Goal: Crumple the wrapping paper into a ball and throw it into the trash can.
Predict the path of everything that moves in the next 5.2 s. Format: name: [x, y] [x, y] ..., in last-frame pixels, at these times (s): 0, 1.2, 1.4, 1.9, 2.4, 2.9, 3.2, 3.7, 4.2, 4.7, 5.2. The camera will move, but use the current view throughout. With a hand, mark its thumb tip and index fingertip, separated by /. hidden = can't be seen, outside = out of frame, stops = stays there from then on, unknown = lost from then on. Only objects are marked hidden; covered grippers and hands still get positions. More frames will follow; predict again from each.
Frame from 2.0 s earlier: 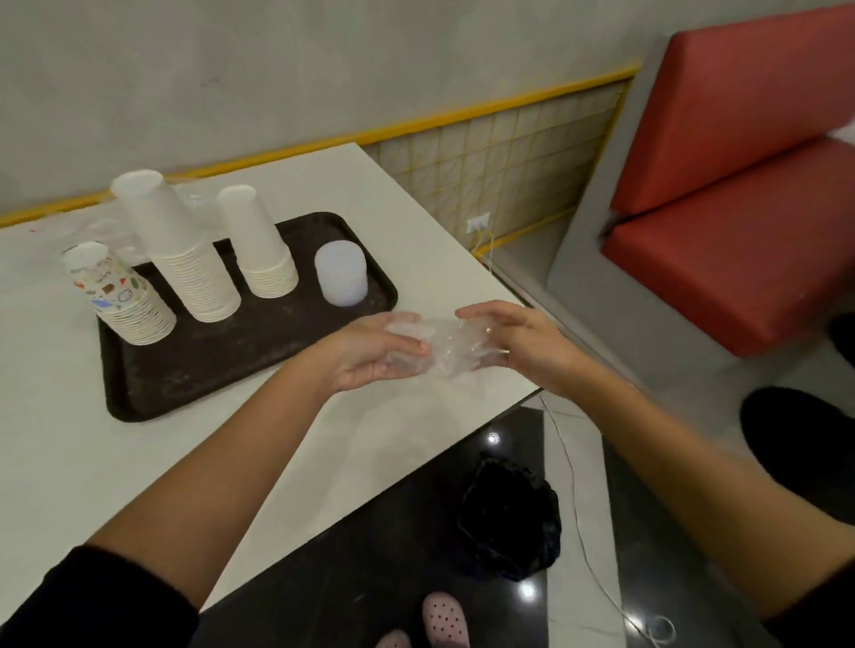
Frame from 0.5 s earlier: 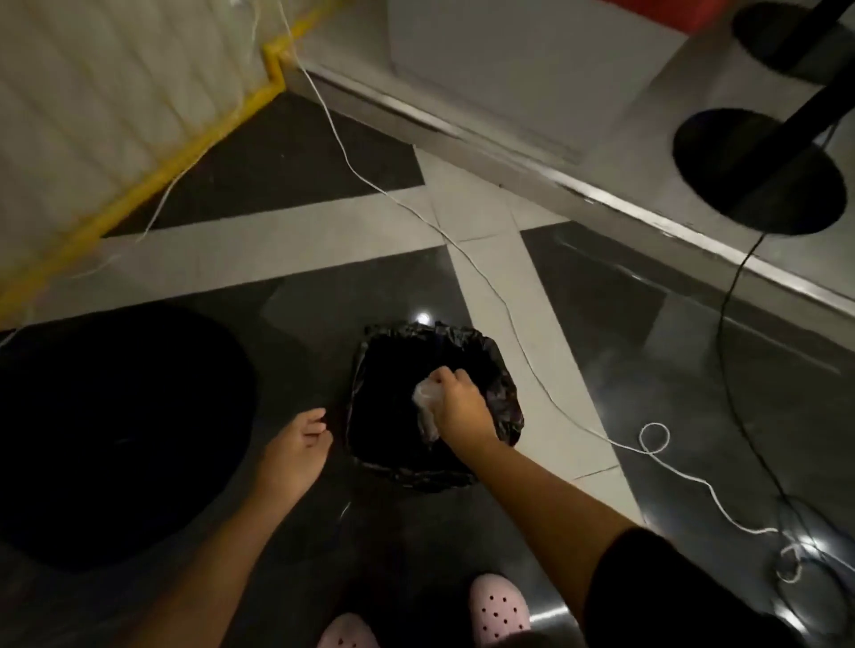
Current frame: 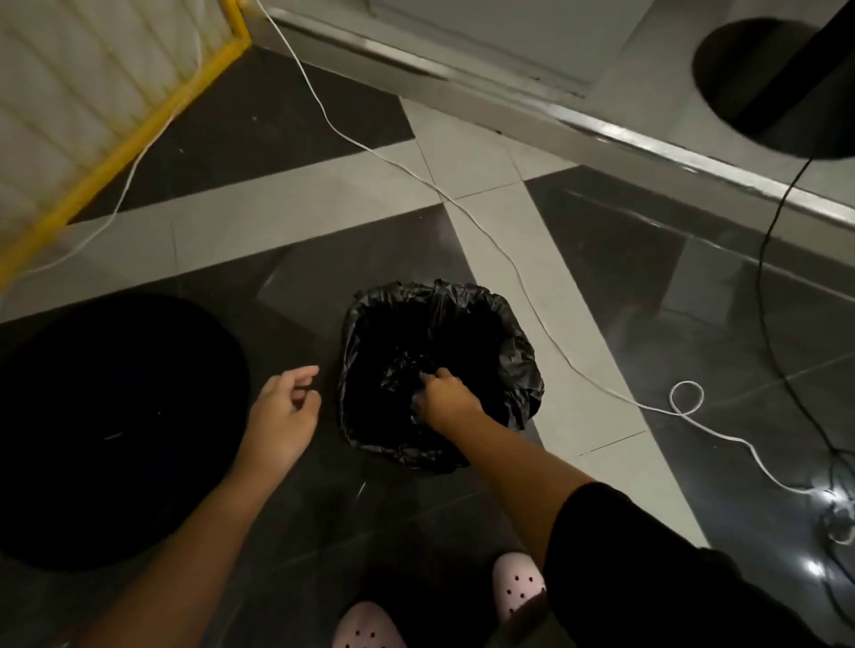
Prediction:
clear plastic wrapper: [418, 401] [437, 415] stops

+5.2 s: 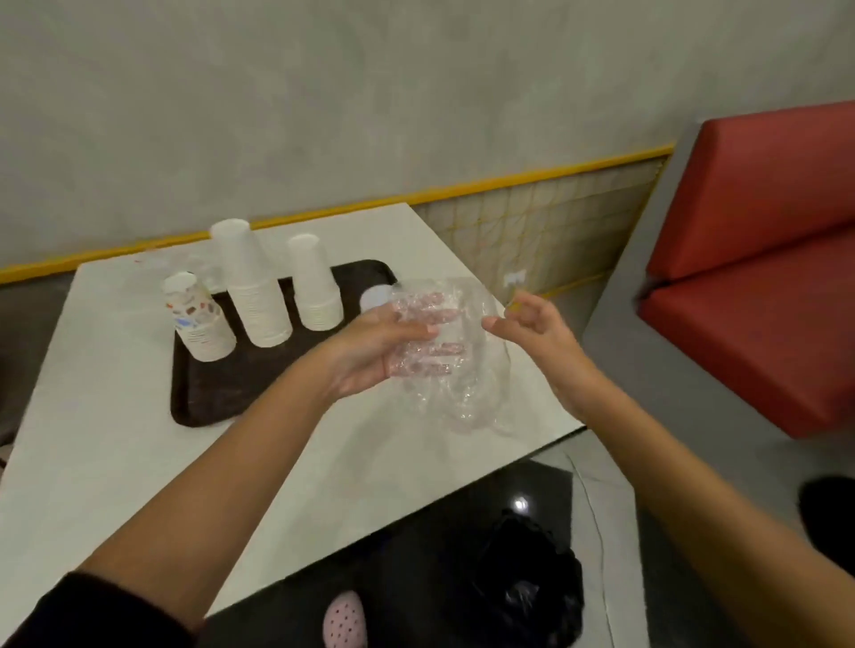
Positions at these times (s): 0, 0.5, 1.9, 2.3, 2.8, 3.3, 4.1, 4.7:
clear plastic wrapper: [452, 353] [578, 471] [541, 576] [517, 570] [518, 592] [518, 592] [518, 592] hidden
left hand: [436, 332]/[448, 309] [567, 442]/[538, 395] [511, 563]/[506, 547] [492, 536]/[496, 524] [508, 558]/[516, 549] [596, 594]/[608, 583] [449, 409]/[467, 402] [184, 256]/[198, 248]
right hand: [473, 319]/[496, 296] [613, 463]/[626, 466] [564, 587]/[562, 585] [521, 586]/[516, 571] [542, 581]/[538, 574] [647, 607]/[638, 585] [510, 424]/[493, 406] [246, 250]/[233, 240]

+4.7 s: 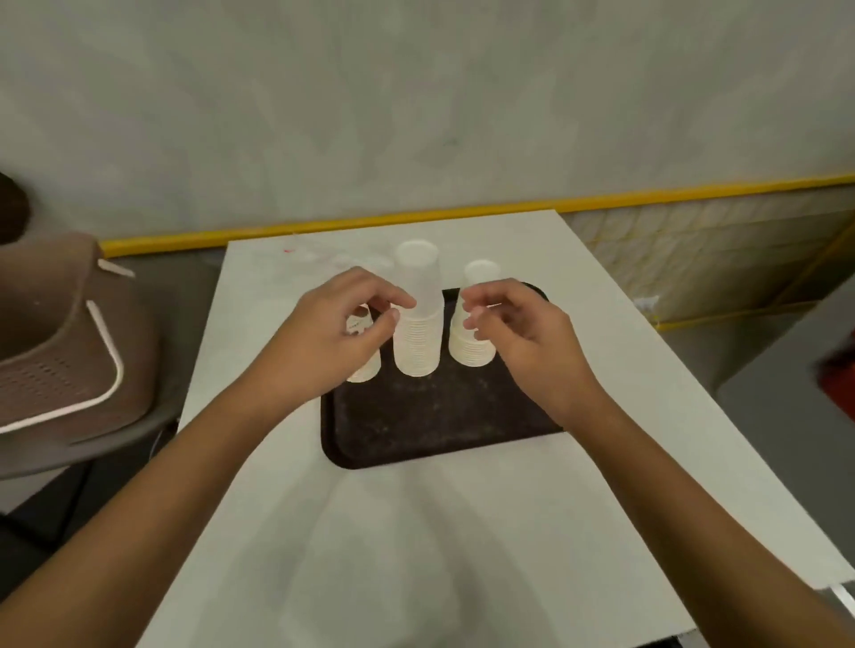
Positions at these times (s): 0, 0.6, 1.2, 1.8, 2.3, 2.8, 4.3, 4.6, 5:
clear plastic wrapper with red mark: [341, 265] [341, 265] [352, 252] [313, 156] [272, 135] [403, 233] outside outside outside
left hand: [399, 308]/[420, 302] [301, 208]/[309, 195] [326, 262]/[316, 235] [310, 226]/[256, 164] [249, 167]/[276, 176] [395, 194]/[418, 186] outside outside [585, 632]/[578, 610]
right hand: [470, 307]/[459, 295] [389, 163]/[380, 154] [377, 237]/[384, 243] [339, 90]/[334, 94] [375, 70]/outside [379, 288]/[405, 227] outside outside outside

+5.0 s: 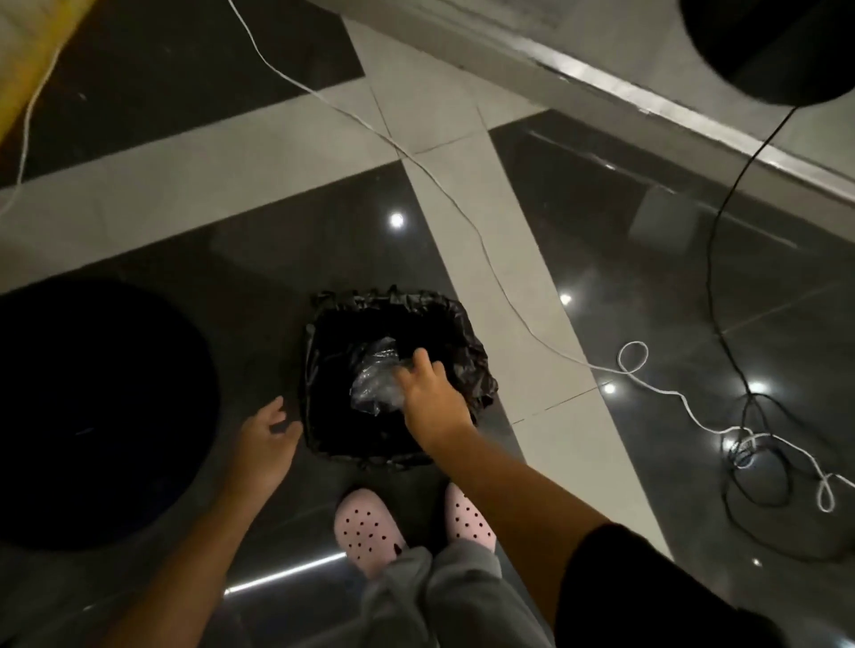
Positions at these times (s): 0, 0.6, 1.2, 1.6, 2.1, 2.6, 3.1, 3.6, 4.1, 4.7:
clear plastic wrapper with red mark: [405, 387] [407, 394] [411, 407] stops
left hand: [296, 420]/[282, 394] [306, 408]/[300, 389] [327, 394]/[321, 353] unknown
right hand: [412, 401]/[397, 363] [414, 409]/[409, 399] [442, 369]/[428, 341] unknown

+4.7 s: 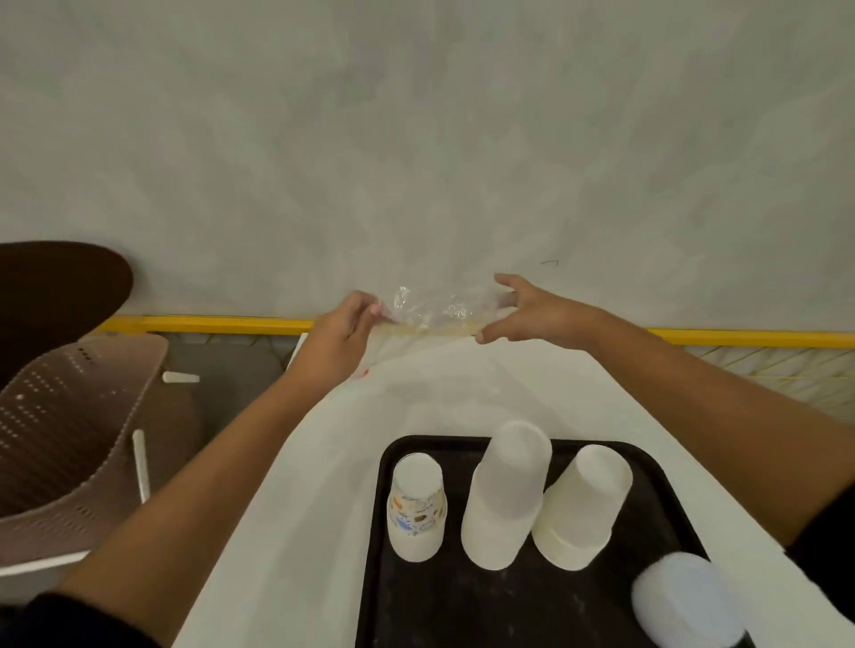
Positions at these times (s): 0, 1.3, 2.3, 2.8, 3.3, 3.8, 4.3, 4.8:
clear plastic wrapper with red strip: [430, 318] outside hidden outside outside outside outside outside
left hand: [377, 302]/[382, 313] outside unknown
right hand: [476, 340]/[490, 277] outside unknown

